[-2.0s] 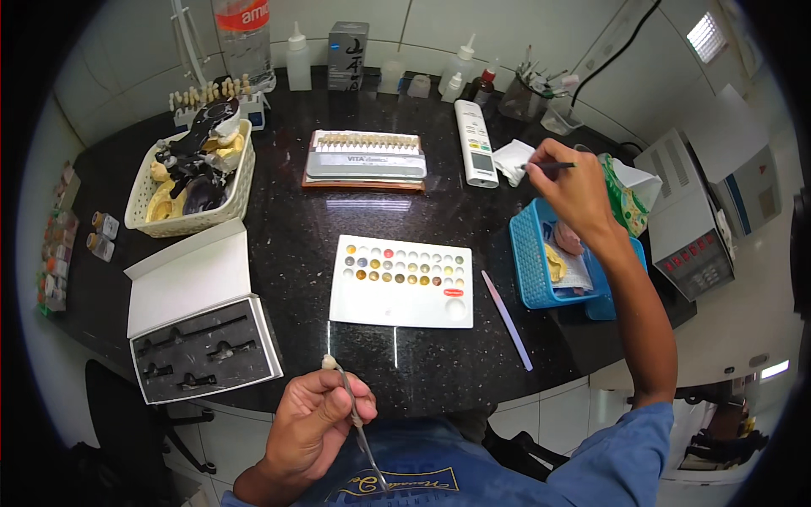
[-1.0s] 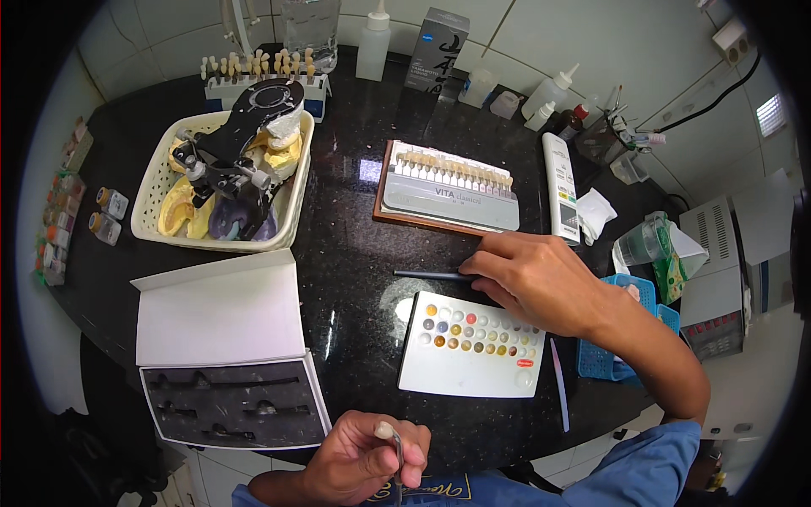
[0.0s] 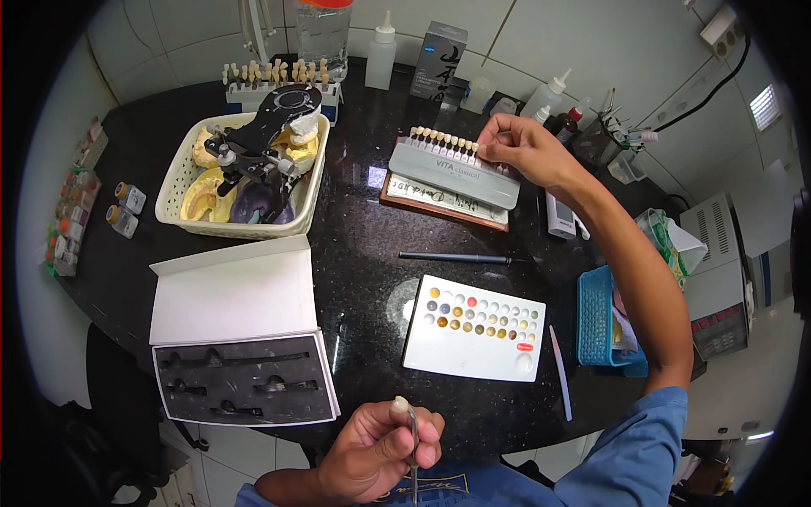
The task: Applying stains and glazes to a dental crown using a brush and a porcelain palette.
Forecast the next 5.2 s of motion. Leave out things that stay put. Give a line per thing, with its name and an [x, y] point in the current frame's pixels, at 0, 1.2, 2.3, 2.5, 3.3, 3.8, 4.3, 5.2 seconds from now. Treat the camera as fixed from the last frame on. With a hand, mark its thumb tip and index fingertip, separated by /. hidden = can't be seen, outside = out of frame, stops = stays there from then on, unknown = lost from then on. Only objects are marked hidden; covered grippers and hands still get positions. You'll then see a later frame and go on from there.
metal forceps with dental crown: [413, 456] outside outside outside [425, 496] [454, 494] [487, 488] [504, 490]
gray VITA shade guide holder: [455, 169] [455, 152] [449, 156] [471, 197] stops
single tooth shade tab: hidden hidden [487, 141] [537, 137] [471, 454] [494, 456] [515, 456] [529, 461]
left hand: [408, 435]/[435, 437] [427, 489]/[453, 484] [430, 499]/[452, 491] [445, 503]/[460, 493] [433, 478]/[444, 466] [465, 476]/[472, 464] [501, 468]/[505, 456] [515, 472]/[524, 464]
right hand: [481, 152]/[487, 154] [484, 135]/[483, 138] [494, 119]/[492, 122] [543, 111]/[533, 111] [478, 464]/[467, 455] [507, 463]/[501, 445] [527, 461]/[525, 455] [539, 469]/[544, 462]

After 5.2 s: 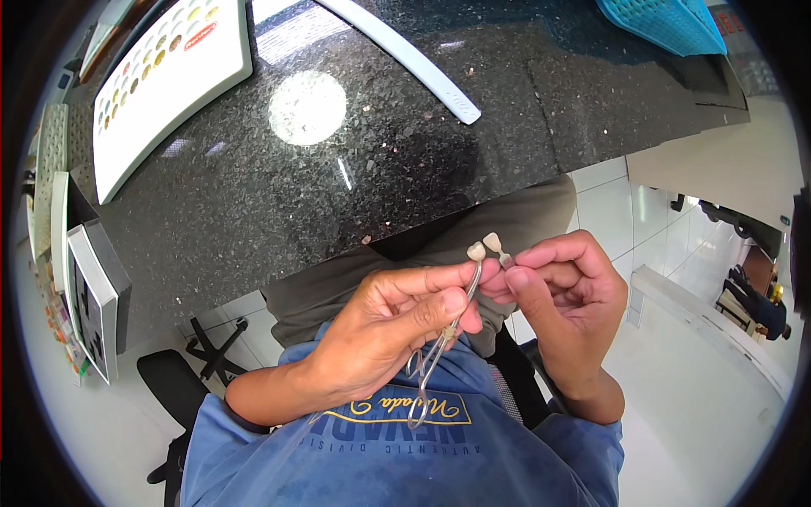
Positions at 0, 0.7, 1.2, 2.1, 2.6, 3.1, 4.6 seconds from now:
dark-handled fine brush: [128, 40] [128, 40] [128, 40] [128, 40] [128, 40] [122, 50] [182, 373]
metal forceps with dental crown: [446, 336] [446, 326] [410, 300] [422, 296] [315, 396] [272, 384] [280, 367]
single tooth shade tab: [503, 256] [505, 251] [448, 266] [383, 274] [250, 150] stops
left hand: [452, 295]/[487, 267] [456, 282]/[490, 260] [381, 280]/[391, 274] [384, 284]/[389, 277] [283, 370]/[294, 357] [246, 356]/[274, 333] [251, 333]/[286, 321]
right hand: [515, 275]/[524, 258] [516, 268]/[522, 249] [463, 247]/[451, 241] [397, 268]/[396, 250] [296, 159]/[294, 137] outside [199, 334]/[176, 314]

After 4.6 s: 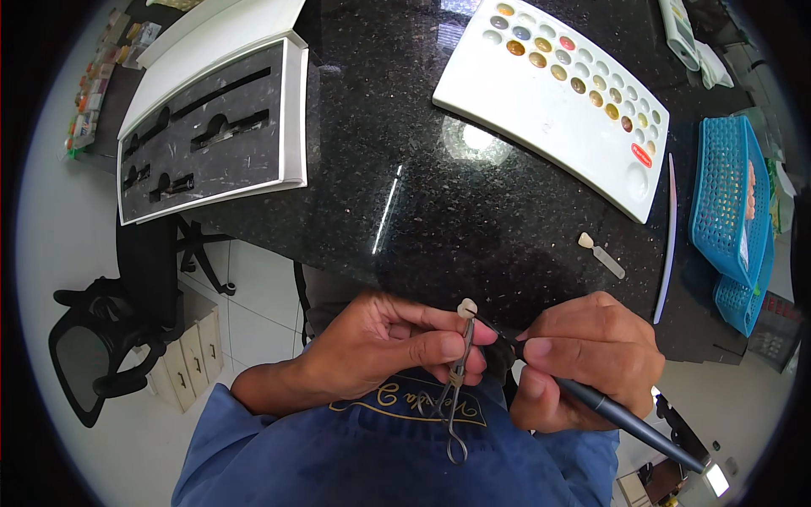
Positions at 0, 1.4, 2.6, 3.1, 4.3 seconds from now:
dark-handled fine brush: [593, 401] [589, 406] [574, 401] [582, 395] [578, 453]
metal forceps with dental crown: [457, 378] [455, 379] [436, 385] [434, 385] [436, 325]
left hand: [457, 342]/[474, 343] [456, 340]/[474, 341] [435, 333]/[480, 329] [435, 332]/[479, 331] [413, 308]/[421, 303]
right hand: [523, 358]/[545, 344] [515, 363]/[536, 350] [494, 349]/[521, 331] [504, 348]/[528, 330] [568, 365]/[579, 371]

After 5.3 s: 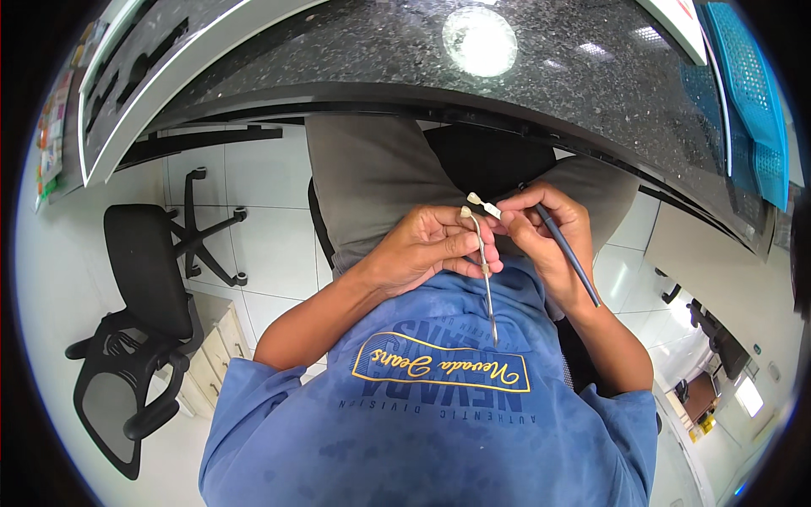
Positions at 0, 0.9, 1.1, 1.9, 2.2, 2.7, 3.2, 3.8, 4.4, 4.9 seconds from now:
dark-handled fine brush: [560, 241] [621, 262] [636, 267] [659, 293] [657, 298] [658, 296] [707, 200] hidden hidden hidden
metal forceps with dental crown: [485, 273] [545, 266] [563, 264] [596, 284] [594, 288] [592, 291] [586, 308] [521, 261] [532, 262] [528, 264]
single tooth shade tab: [489, 208] [567, 214] [589, 212] [630, 240] [630, 247] [628, 245] [654, 116] [667, 89] stops
left hand: [479, 235]/[490, 239] [554, 235]/[566, 240] [576, 232]/[580, 239] [611, 252]/[609, 264] [610, 259]/[607, 271] [608, 261]/[607, 272] [585, 283]/[595, 285] [477, 258]/[507, 238] [471, 265]/[507, 251] unknown
right hand: [511, 214]/[503, 208] [581, 227]/[579, 218] [602, 229]/[601, 219] [633, 258]/[637, 249] [633, 263]/[637, 255] [632, 267]/[638, 258] [676, 166]/[690, 136] unknown

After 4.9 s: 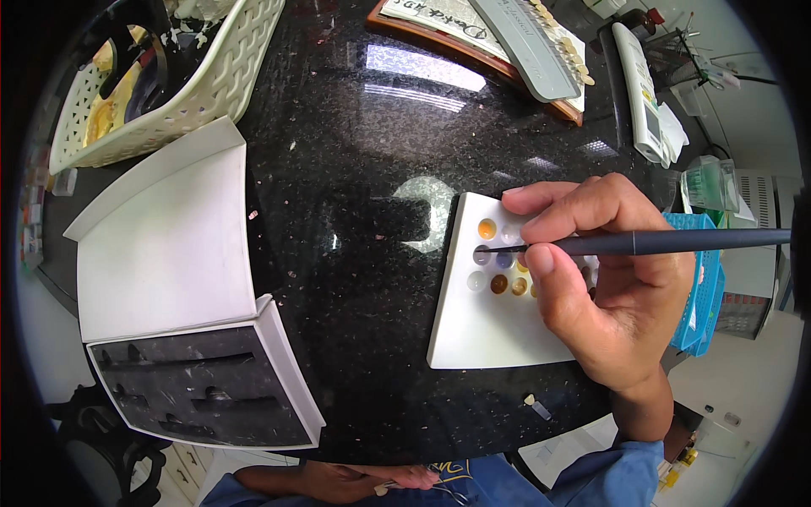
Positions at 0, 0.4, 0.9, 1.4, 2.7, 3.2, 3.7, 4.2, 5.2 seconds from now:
dark-handled fine brush: [640, 242] [639, 238] [679, 327] [498, 504] [477, 503] outside [479, 506] [482, 505] outside
metal forceps with dental crown: [427, 484] [426, 484] [418, 492] [405, 498] [409, 501] [412, 502] [413, 501] [414, 500] hidden
right hand: [539, 258]/[542, 245] [536, 253]/[542, 242] [627, 342]/[628, 285] [458, 494]/[483, 489] [431, 496]/[453, 488] [429, 496]/[451, 492] [435, 495]/[454, 491] [439, 494]/[459, 490] [441, 501]/[457, 495]

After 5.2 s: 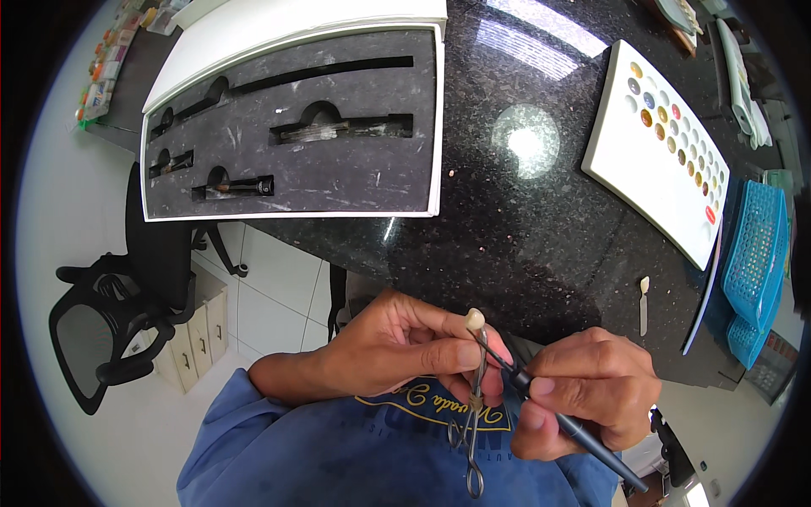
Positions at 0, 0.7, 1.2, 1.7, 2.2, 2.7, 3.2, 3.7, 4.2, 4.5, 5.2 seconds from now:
dark-handled fine brush: [561, 418] [787, 288] [752, 239] [739, 250] [735, 253] hidden [581, 419] [560, 409] [557, 411] [562, 408] [563, 404]
right hand: [523, 398]/[556, 383] [777, 263]/[775, 217] [693, 181]/[710, 169] [678, 188]/[697, 172] [686, 194]/[699, 185] unknown

